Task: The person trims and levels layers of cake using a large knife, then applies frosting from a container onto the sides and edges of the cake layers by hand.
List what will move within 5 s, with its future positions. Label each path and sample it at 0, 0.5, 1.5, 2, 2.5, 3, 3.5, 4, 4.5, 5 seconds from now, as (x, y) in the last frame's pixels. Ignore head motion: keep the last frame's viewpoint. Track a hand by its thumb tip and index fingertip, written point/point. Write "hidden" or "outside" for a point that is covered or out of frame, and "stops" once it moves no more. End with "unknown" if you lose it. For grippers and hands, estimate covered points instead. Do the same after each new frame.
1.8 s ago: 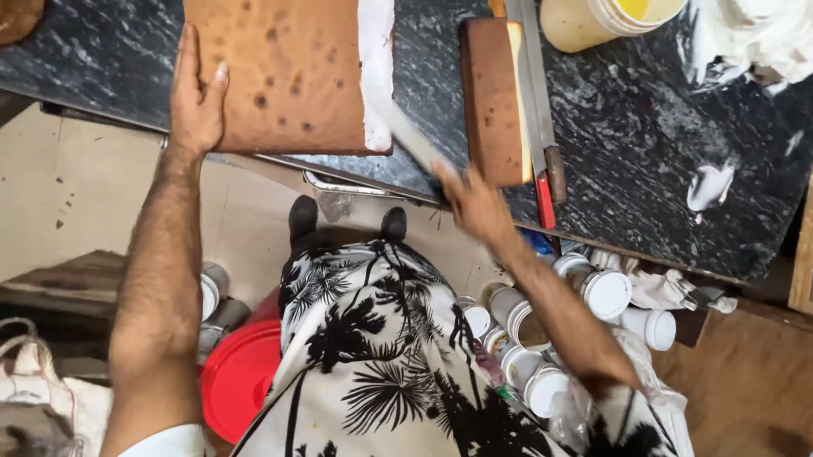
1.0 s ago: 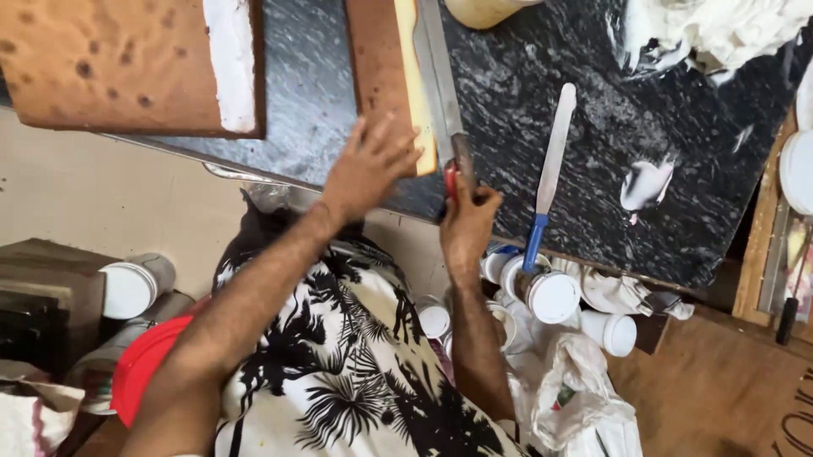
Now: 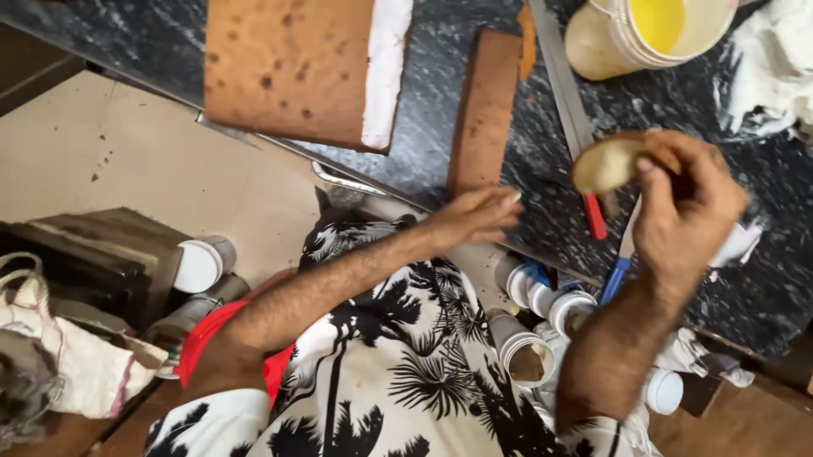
large square cake: (302, 53) (302, 53) (302, 53) (302, 53) (302, 53) (302, 53) (302, 53) (320, 47) (277, 59) (320, 72)
yellow cake strip: (622, 163) (369, 76) (387, 39) (389, 52) (374, 60) (371, 24) (358, 56) (389, 64) (369, 85) (300, 165)
small cake scrap: hidden hidden hidden hidden outside (237, 81) (417, 151) (479, 173) (535, 193) (535, 193)
left hand: (506, 202)/(512, 195) (408, 35)/(405, 18) outside outside outside (227, 75)/(218, 61) (346, 90)/(337, 49) outside (299, 136)/(219, 124) (368, 58)/outside
right hand: (647, 165)/(646, 146) (394, 176)/(377, 161) (352, 77)/(402, 25) (341, 25)/outside (341, 21)/outside (328, 113)/(365, 46) (416, 145)/(417, 127) (544, 148)/(567, 138) outside (389, 177)/(396, 171)

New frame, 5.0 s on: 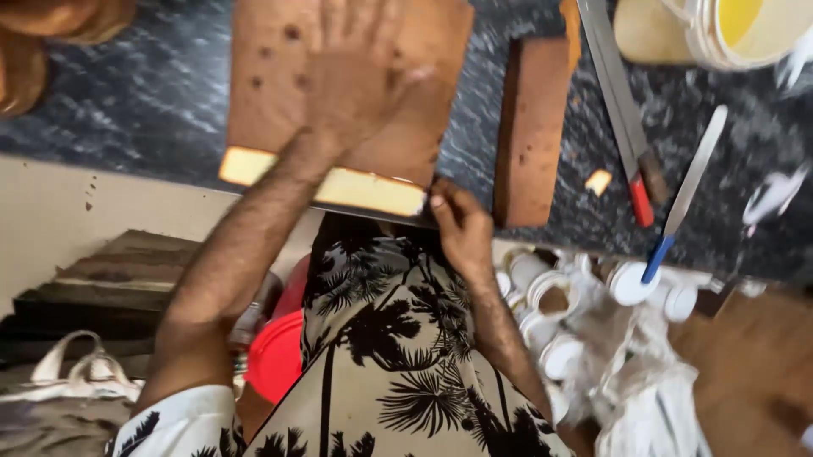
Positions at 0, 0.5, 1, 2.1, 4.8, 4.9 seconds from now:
large square cake: (340, 95) (304, 88) (335, 141) stops
long brown cake block: (532, 131) (532, 131) (523, 121) (541, 182) hidden (554, 178)
yellow cake strip: (328, 184) (267, 166) (270, 140) stops
long wooden-handled knife: (625, 95) (625, 95) (631, 136) (589, 199) (531, 217) (551, 196)
left hand: (397, 73)/(364, 1) (447, 107)/(417, 30) (557, 207)/(535, 149) (553, 133)/(544, 124) unknown
right hand: (439, 199)/(442, 186) (631, 220)/(654, 207) (629, 174)/(646, 153) (544, 249)/(556, 234) (507, 277)/(522, 266) (528, 262)/(545, 247)

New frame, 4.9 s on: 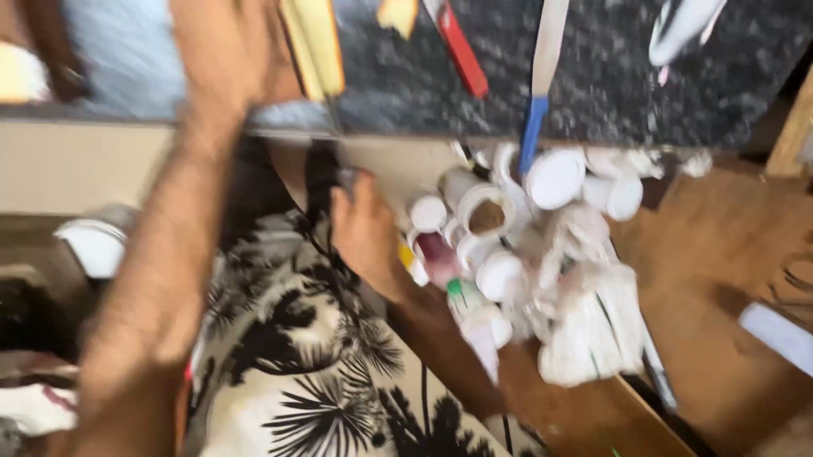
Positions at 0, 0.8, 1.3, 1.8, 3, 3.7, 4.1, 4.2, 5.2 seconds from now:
large square cake: (19, 51) (19, 51) (19, 51) outside outside outside outside outside outside
long brown cake block: (277, 51) outside outside stops
yellow cake strip: (15, 72) (15, 72) (15, 72) outside outside outside outside outside outside
blue-handled spatula: (546, 63) (688, 106) outside (314, 6) (145, 60) (94, 42) (116, 35) (93, 74) (118, 159)
long wooden-handled knife: (324, 89) (171, 1) stops
left hand: (334, 71)/outside (296, 100)/outside (162, 58)/(167, 38) (18, 128)/(9, 83) outside outside outside outside outside
right hand: (343, 192)/(365, 169) (629, 137)/(653, 120) (555, 67)/(578, 36) (385, 116)/(364, 116) (251, 144)/(227, 94) (230, 139)/(209, 99) (235, 115)/(203, 73) (233, 160)/(201, 120) (236, 227)/(206, 195)

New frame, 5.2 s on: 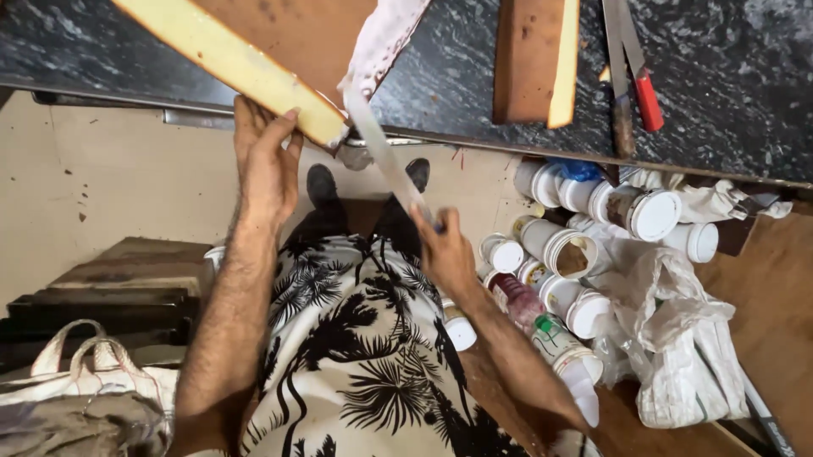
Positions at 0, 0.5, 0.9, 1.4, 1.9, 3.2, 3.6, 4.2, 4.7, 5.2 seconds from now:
large square cake: (282, 32) (282, 20) (263, 21) outside outside (235, 23) stops
yellow cake strip: (229, 61) (225, 61) (210, 58) (274, 87) (272, 85) (209, 107) stops
yellow cake strip: (565, 61) (565, 61) (565, 61) (565, 61) (565, 61) (565, 61) (565, 61) (587, 8) (375, 62) (353, 44)
blue-handled spatula: (391, 168) (496, 61) (441, 117) outside outside (761, 110) (684, 25) stops
left hand: (291, 120)/(251, 79) (290, 125)/(248, 84) (287, 128)/(242, 85) (331, 141)/(295, 102) (332, 144)/(296, 100) (329, 178)/(331, 157) (411, 163)/(402, 138) (409, 169)/(391, 127) (349, 149)/(348, 105) (344, 112)/(332, 91)
right hand: (426, 234)/(416, 205) (472, 133)/(473, 91) (446, 199)/(441, 165) (410, 74)/(428, 35) (446, 129)/(460, 84) (637, 180)/(666, 154) (547, 134)/(573, 115) (608, 26)/outside outside outside

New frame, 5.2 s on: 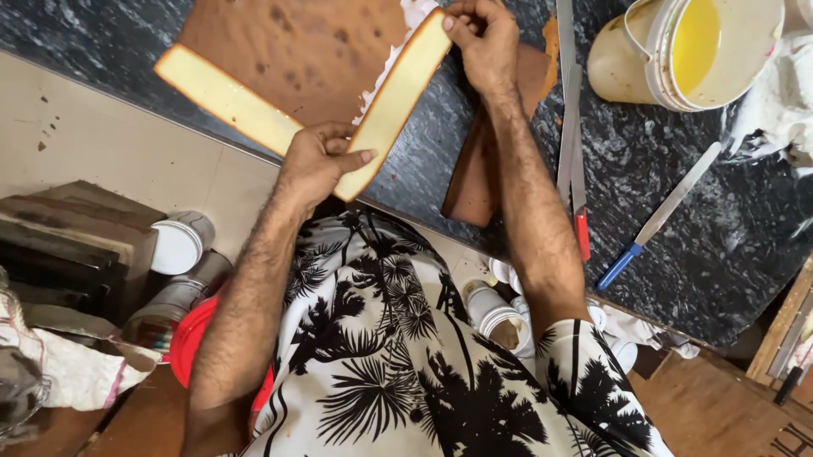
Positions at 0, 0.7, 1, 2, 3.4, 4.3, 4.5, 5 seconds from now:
large square cake: (302, 51) (302, 51) (302, 51) (302, 51) (302, 51) (310, 59) (303, 39) (344, 64)
yellow cake strip: (235, 104) (235, 104) (235, 104) (235, 104) (235, 104) (287, 162) (265, 147) (320, 152)
yellow cake strip: (396, 104) (372, 97) (355, 90) (379, 78) (370, 70) (407, 67) (436, 68) (429, 77)
blue-handled spatula: (659, 216) (659, 216) (659, 216) (659, 216) (659, 216) (659, 216) (659, 216) (714, 222)
small square cake piece: hidden hidden hidden (291, 192) (347, 154) (387, 152) (356, 197) (358, 198)
left hand: (371, 157)/(364, 134) (340, 171)/(334, 154) (328, 171)/(315, 158) (279, 186)/(283, 172) (308, 159)/(296, 133) (221, 136)/(158, 97) (308, 202)/(293, 150) (359, 196)/(363, 182)
right hand: (445, 17)/(450, 10) (353, 120)/(379, 41) (319, 146)/(346, 70) (367, 74)/(414, 19) (351, 161)/(348, 137) (393, 150)/(400, 121) (398, 198)/(400, 164) (642, 251)/(678, 235)

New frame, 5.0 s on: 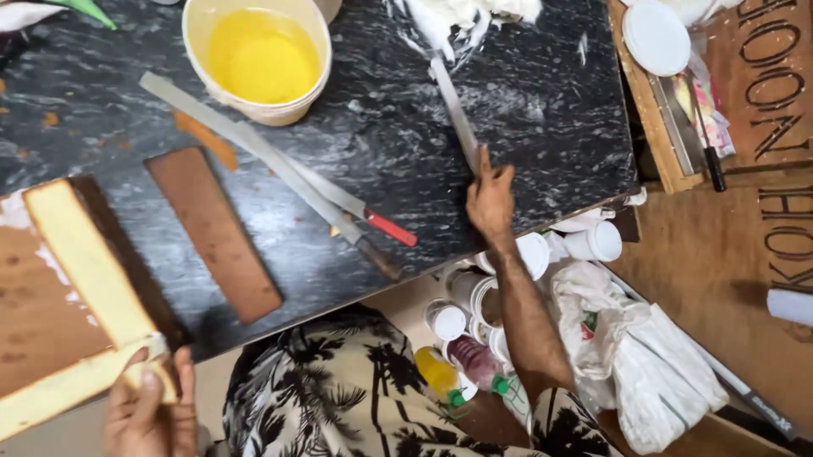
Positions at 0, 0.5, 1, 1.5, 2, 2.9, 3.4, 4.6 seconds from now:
blue-handled spatula: (462, 133) (454, 110) (207, 282) (149, 309) (126, 318) (39, 284) (152, 258) (169, 345)
small square cake piece: (152, 377) (62, 424) outside outside outside outside outside (9, 417)
left hand: (149, 375)/(148, 358) (58, 434)/(52, 424) outside outside outside outside outside outside
right hand: (476, 182)/(486, 148) (463, 160)/(465, 137) (237, 328)/(194, 322) (134, 338)/(85, 352) (155, 327)/(110, 338) (151, 298)/(100, 292) (254, 293)/(231, 265) (10, 403)/outside

